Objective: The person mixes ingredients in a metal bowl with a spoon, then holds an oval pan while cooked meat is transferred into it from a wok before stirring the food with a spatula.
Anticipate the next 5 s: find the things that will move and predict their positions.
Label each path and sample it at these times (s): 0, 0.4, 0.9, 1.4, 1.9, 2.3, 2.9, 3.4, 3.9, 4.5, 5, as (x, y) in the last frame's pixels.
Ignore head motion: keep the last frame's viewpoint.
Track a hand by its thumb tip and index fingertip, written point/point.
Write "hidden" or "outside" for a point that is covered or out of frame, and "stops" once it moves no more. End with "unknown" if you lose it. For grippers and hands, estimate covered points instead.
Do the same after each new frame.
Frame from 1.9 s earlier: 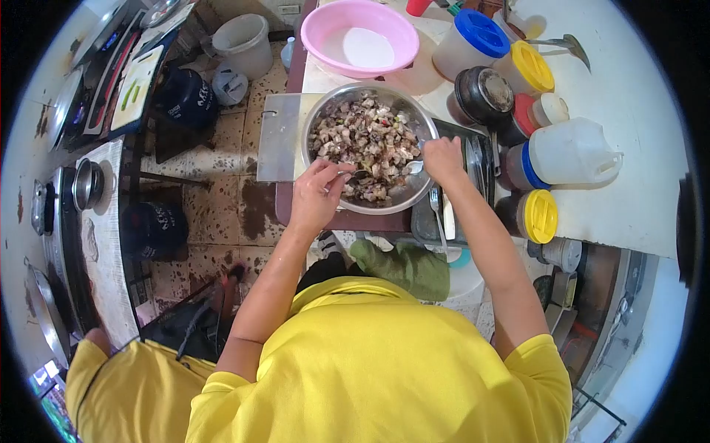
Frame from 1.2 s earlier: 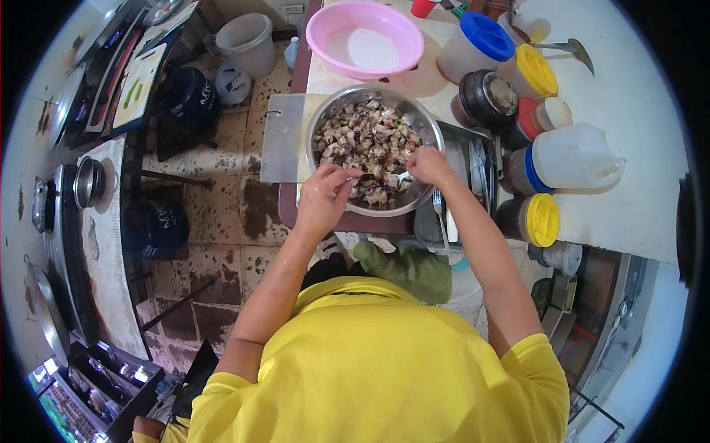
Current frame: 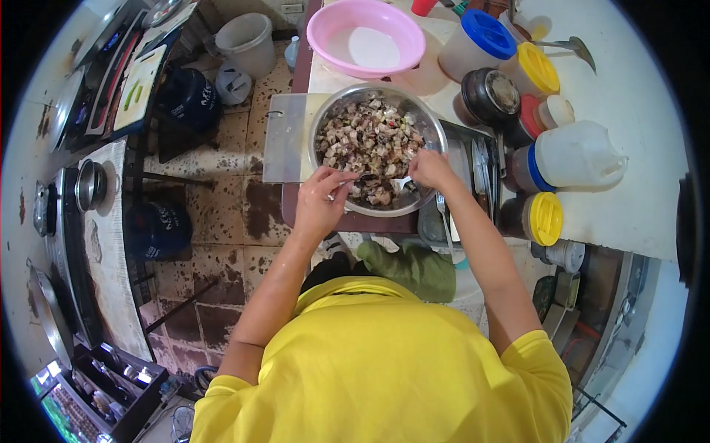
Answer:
white plastic spoon: (404, 182) (423, 175) (422, 159) (419, 164) (420, 169) (407, 177) (396, 169) (421, 162) (425, 168) (422, 170) (414, 170)
metal serving spoon: (355, 181) (356, 179) (355, 178) (357, 178) (357, 199) (355, 192) (354, 190) (351, 206) stops
left hand: (348, 185)/(356, 175) (348, 184)/(356, 174) (349, 183)/(355, 172) (350, 184)/(357, 174) (356, 209)/(365, 198) (355, 205)/(361, 195) (352, 203)/(358, 193) (350, 213)/(355, 203) (356, 239)/(361, 223) (322, 237)/(346, 213) (301, 216)/(322, 198)
right hand: (418, 171)/(416, 170) (437, 170)/(434, 166) (434, 147)/(432, 147) (429, 153)/(428, 154) (440, 163)/(436, 159) (414, 171)/(412, 168) (407, 166)/(405, 162) (437, 156)/(436, 157) (435, 160)/(433, 161) (434, 160)/(433, 161) (427, 162)/(427, 161)

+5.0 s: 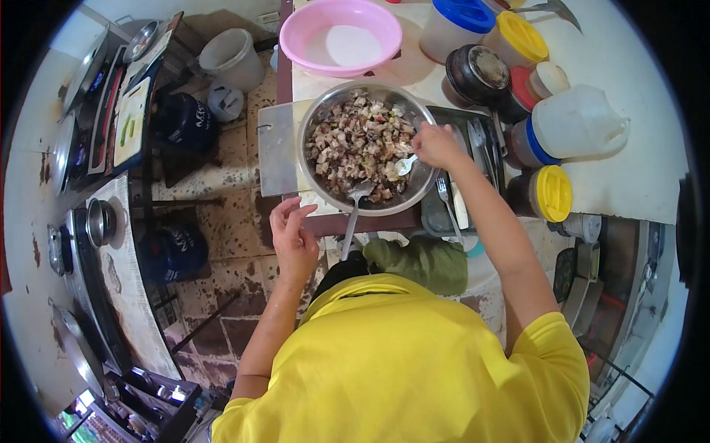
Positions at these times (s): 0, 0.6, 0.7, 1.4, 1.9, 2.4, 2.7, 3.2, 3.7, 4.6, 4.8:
white plastic spoon: (408, 163) (396, 162) (398, 156) (631, 329) hidden (628, 329) (571, 247) (527, 207) (568, 187) (557, 186) (557, 186)
metal serving spoon: (355, 210) (355, 210) (355, 210) (355, 210) (355, 210) (355, 210) (355, 210) (355, 210) (355, 210) (371, 212) (378, 207)
left hand: (296, 228)/(312, 208) (298, 227)/(313, 207) (295, 225)/(307, 204) (290, 186)/(282, 173) (446, 298)/(446, 298) (408, 402)/(408, 411) (381, 433)/outside (414, 394)/(409, 392) (491, 309)/(495, 300) (373, 242)/(367, 244) (400, 245)/(394, 240)
right hand: (420, 153)/(420, 152) (415, 154)/(413, 149) (419, 148)/(415, 144) (639, 305)/(648, 274) unknown

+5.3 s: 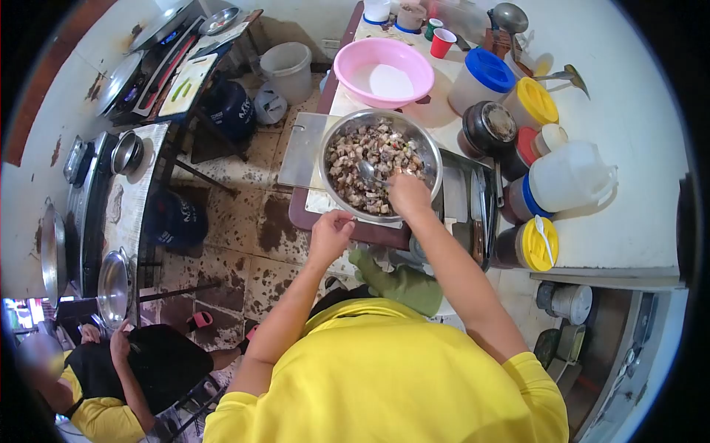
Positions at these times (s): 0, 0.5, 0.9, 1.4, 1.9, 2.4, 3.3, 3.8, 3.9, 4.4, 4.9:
metal serving spoon: (375, 178) (361, 161) (362, 168) (392, 173) (390, 173) (388, 185) (389, 193) stops
left hand: (349, 225)/(347, 216) (321, 182)/(320, 179) (324, 180)/(324, 185) (325, 181)/(325, 185) (301, 181)/(298, 180) (266, 199)/(264, 195) (248, 232)/(244, 236) (212, 265)/(213, 264) (211, 268)/(211, 268) (222, 312)/(224, 315) (232, 337)/(233, 337)
right hand: (397, 189)/(395, 188) (382, 173)/(382, 175) (374, 182)/(373, 181) (400, 176)/(402, 183) (405, 182)/(408, 179) (400, 211)/(402, 195) (299, 186)/(308, 184) (218, 189)/(218, 184) (208, 190)/(206, 184) (129, 227)/(130, 225) (126, 261)/(118, 249)

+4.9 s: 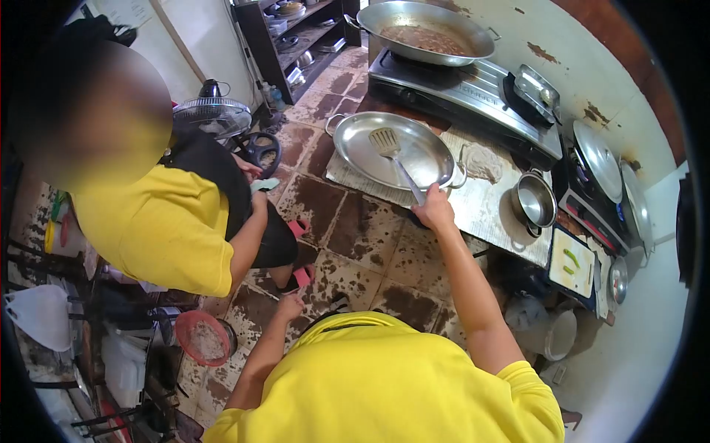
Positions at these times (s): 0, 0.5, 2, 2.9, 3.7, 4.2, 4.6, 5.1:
slotted metal spatula: (399, 165) (422, 184) (422, 184) (422, 184) (422, 184) (423, 167) (406, 159) (446, 167)
left hand: (303, 307)/(302, 305) (358, 293)/(359, 291) (525, 375)/(523, 377) (551, 433)/(549, 435) (534, 382)/(528, 384) (455, 282)/(453, 276) (426, 231)/(430, 222) (416, 218)/(423, 218)
right hand: (415, 208)/(432, 192) (491, 231)/(494, 228) (529, 409)/(531, 409) outside (503, 376)/(499, 375) (440, 218)/(438, 206) (416, 194)/(427, 182) (474, 190)/(471, 194)

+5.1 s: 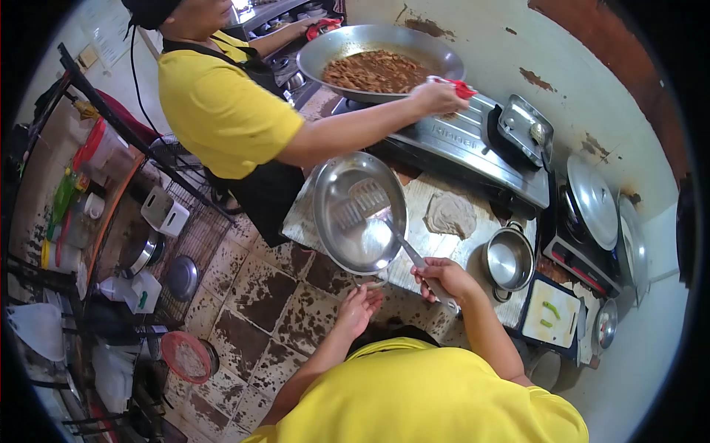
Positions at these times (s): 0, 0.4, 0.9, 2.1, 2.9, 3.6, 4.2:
slotted metal spatula: (397, 235) (447, 242) (407, 137) (396, 200) (392, 222) (398, 208) (355, 182)
left hand: (363, 286)/(371, 285) (359, 284)/(368, 280) (364, 290)/(365, 283) (338, 342)/(330, 336) (326, 440)/(322, 437) outside (339, 362)/(330, 359)
right hand: (419, 269)/(416, 272) (483, 280)/(478, 284) (468, 164)/(451, 156) (430, 211)/(413, 197) (423, 218)/(410, 206) (421, 198)/(406, 186) (397, 186)/(384, 174)

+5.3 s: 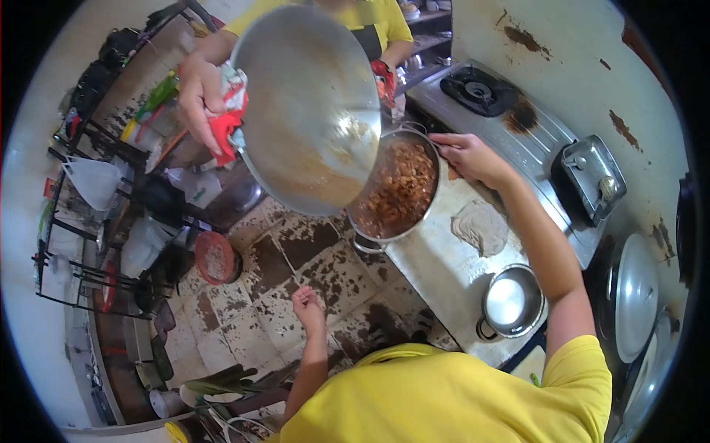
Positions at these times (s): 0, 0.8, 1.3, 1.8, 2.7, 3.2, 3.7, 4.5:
slotted metal spatula: (388, 133) (313, 95) (306, 114) (367, 149) (360, 157) (372, 151) (378, 158) (400, 149)
left hand: (311, 293)/(307, 288) (296, 313)/(293, 311) (298, 312)/(298, 311) (304, 306)/(300, 304) (300, 312)/(300, 310) (304, 305)/(304, 304) (298, 306)/(298, 305) (299, 309)/(299, 308)
right hand: (442, 153)/(430, 140) (334, 138)/(331, 125) (351, 156)/(344, 143) (421, 171)/(407, 158) (412, 162)/(399, 152) (420, 157)/(407, 148) (439, 153)/(420, 150) (459, 140)/(445, 134)

